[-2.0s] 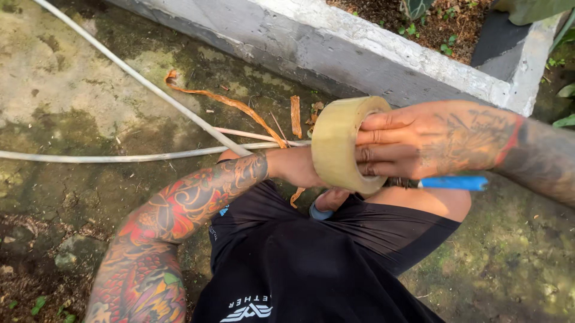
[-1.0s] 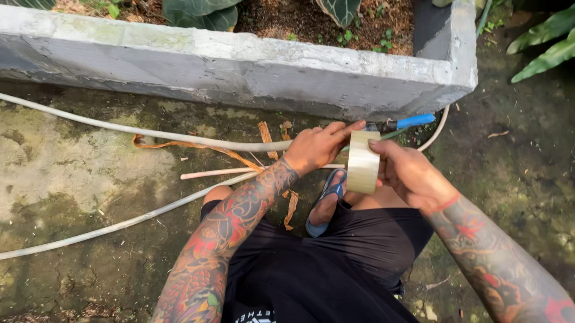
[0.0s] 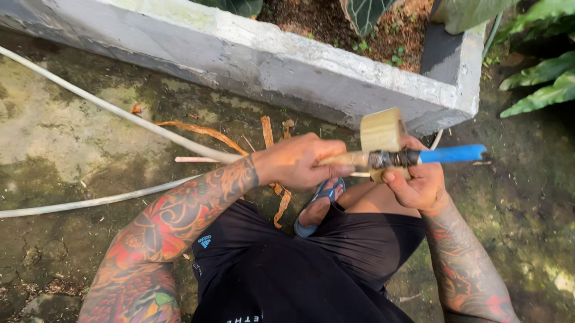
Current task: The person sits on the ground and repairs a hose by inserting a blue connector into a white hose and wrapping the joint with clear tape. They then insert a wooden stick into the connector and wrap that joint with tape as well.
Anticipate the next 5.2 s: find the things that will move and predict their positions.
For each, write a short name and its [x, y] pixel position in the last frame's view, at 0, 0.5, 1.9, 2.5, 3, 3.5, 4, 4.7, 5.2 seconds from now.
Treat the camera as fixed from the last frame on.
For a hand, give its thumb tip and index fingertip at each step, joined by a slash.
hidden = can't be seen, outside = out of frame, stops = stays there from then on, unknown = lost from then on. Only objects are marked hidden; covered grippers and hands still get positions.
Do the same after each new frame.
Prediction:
roll of clear packing tape: [383, 139] [357, 134] [345, 112] [306, 162] [380, 159] [400, 143] [354, 127] [365, 142] [387, 181]
white hose with blue connector: [386, 159] [367, 190] [377, 148] [355, 132] [396, 111] [391, 125] [364, 182] [391, 138] [398, 149]
left hand: [348, 174]/[334, 170] [333, 198]/[331, 194] [338, 182]/[359, 162] [328, 178]/[350, 127] [365, 145]/[388, 105] [363, 141]/[357, 127] [340, 194]/[348, 194] [348, 158]/[356, 141] [357, 151]/[392, 135]
right hand: [383, 172]/[381, 164] [369, 181]/[365, 164] [367, 163]/[353, 120] [428, 90]/[409, 80] [387, 158]/[394, 146] [398, 164]/[403, 161] [382, 162]/[371, 150] [426, 188]/[433, 143] [386, 169]/[404, 177]

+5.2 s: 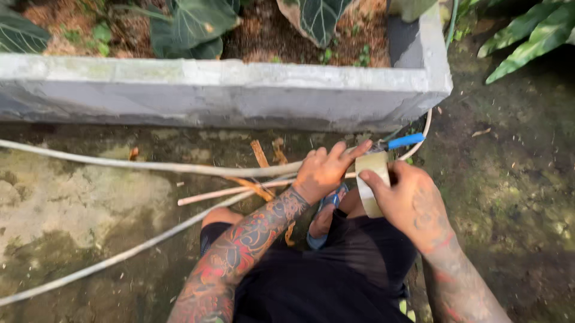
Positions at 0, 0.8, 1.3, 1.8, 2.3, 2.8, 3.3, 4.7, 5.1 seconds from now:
roll of clear packing tape: [373, 182] [373, 159] [315, 144] [292, 106] [260, 121] [237, 114] [343, 175] [275, 147] [267, 168]
white hose with blue connector: [377, 147] [363, 154] [326, 188] [292, 164] [279, 175] [278, 158] [313, 135] [303, 193] [323, 172]
left hand: [340, 158]/[367, 136] [345, 166]/[338, 154] [325, 217]/[321, 215] [302, 179]/[268, 152] [293, 191]/[294, 163] [282, 175]/[286, 147] [308, 150]/[330, 134] [307, 225]/[333, 198] [302, 189]/[313, 154]
right hand: [368, 170]/[389, 174] [372, 169]/[375, 162] [334, 187]/[325, 159] [309, 162]/[304, 138] [303, 180]/[274, 140] [313, 141]/[275, 139] [339, 170]/[364, 132] [321, 192]/[294, 166] [340, 162]/[300, 163]

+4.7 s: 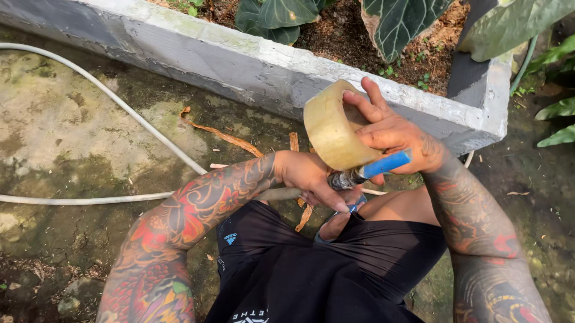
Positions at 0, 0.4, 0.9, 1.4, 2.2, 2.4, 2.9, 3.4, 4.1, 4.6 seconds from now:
roll of clear packing tape: [339, 126] [327, 141] [422, 173] [422, 152] [442, 147] [438, 122] [369, 135] [358, 169] [417, 160] [438, 146]
white hose with blue connector: [346, 179] [370, 164] [408, 126] [414, 126] [405, 134] [402, 144] [372, 184] [391, 144] [401, 131] [406, 128]
left hand: [342, 207]/[371, 192] [346, 174]/[366, 146] [382, 147]/[420, 131] [396, 142]/[413, 109] [392, 140]/[399, 123] [388, 158]/[398, 145] [361, 191]/[373, 185] [360, 150]/[383, 132] [383, 145]/[416, 137] [401, 132]/[397, 120]
right hand: [369, 177]/[349, 148] [398, 153]/[359, 145] [406, 182]/[464, 142] [416, 143]/[418, 157] [433, 160]/[442, 165] [435, 159]/[442, 150] [396, 168]/[380, 155] [445, 161]/[434, 104] [416, 149]/[416, 161] [423, 138]/[434, 148]

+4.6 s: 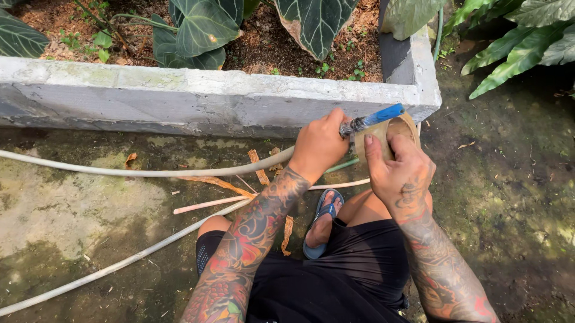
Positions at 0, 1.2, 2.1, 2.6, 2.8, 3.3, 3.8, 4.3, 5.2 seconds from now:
roll of clear packing tape: [386, 142] [297, 109] [271, 165] [375, 152] [372, 146] [383, 137] [366, 111] [332, 157] [414, 102]
white hose with blue connector: [352, 127] [311, 163] [328, 158] [356, 109] [356, 109] [354, 123] [377, 155] [372, 153] [398, 78]
left hand: [349, 132]/[342, 121] [323, 198]/[310, 188] [304, 177]/[308, 147] [342, 137]/[367, 113] [347, 131]/[374, 106] [348, 135]/[336, 131] [358, 160]/[337, 183] [348, 169]/[353, 139] [373, 99]/[379, 60]
right hand: [369, 137]/[383, 144] [333, 152]/[337, 144] [339, 150]/[292, 144] [366, 172]/[394, 133] [350, 146]/[385, 132] [379, 140]/[385, 128] [388, 137]/[379, 126] [387, 137]/[363, 145] [404, 100]/[408, 94]

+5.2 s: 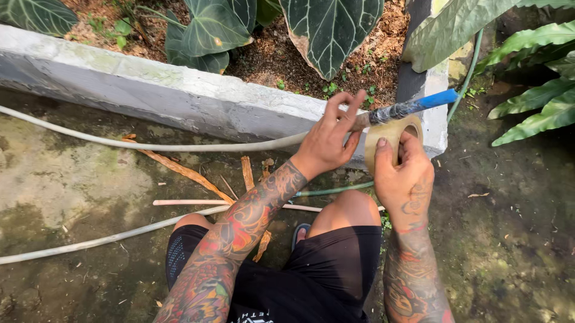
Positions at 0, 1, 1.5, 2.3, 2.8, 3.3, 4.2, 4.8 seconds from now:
roll of clear packing tape: [393, 144] [347, 128] [291, 138] [363, 147] [411, 148] [404, 138] [344, 175] [390, 195]
white hose with blue connector: [382, 115] [368, 150] [339, 173] [393, 94] [419, 106] [427, 180] [402, 156] [413, 155]
left hand: [355, 132]/[362, 93] [340, 194]/[326, 192] [301, 204]/[316, 203] [355, 132]/[365, 113] [373, 132]/[401, 109] [379, 184]/[384, 175] [355, 174]/[370, 155] [366, 171]/[391, 158]
right hand: [381, 140]/[389, 134] [366, 167]/[358, 131] [347, 180]/[308, 148] [355, 174]/[396, 130] [386, 145]/[399, 150] [408, 181]/[400, 162] [453, 144]/[483, 116] [386, 191]/[371, 194]

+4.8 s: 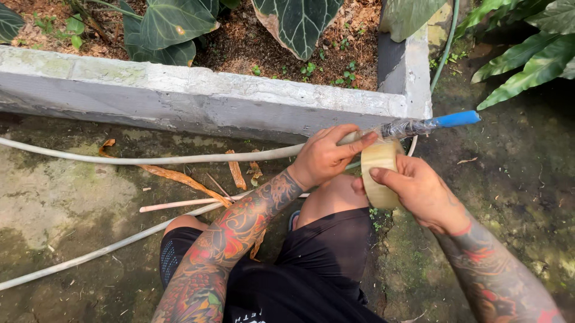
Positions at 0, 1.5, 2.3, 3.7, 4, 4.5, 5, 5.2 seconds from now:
roll of clear packing tape: [381, 173] [308, 157] [397, 166] [383, 142] [340, 162] [344, 180] [412, 150] [408, 144]
white hose with blue connector: [400, 128] [372, 173] [418, 119] [415, 194] [402, 201] [392, 135] [406, 112] [398, 115]
left hand: [353, 151]/[377, 134] [325, 199]/[348, 189] [369, 141]/[398, 123] [367, 236]/[347, 230] [346, 238]/[345, 228] [344, 161]/[359, 127] [367, 147]/[391, 115] [360, 147]/[379, 110]
right hand: [376, 170]/[361, 175] [355, 157]/[351, 106] [381, 173]/[415, 151] [407, 171]/[402, 167] [384, 174]/[375, 178] [466, 91]/[457, 48] [375, 147]/[402, 147] [388, 145]/[399, 156]

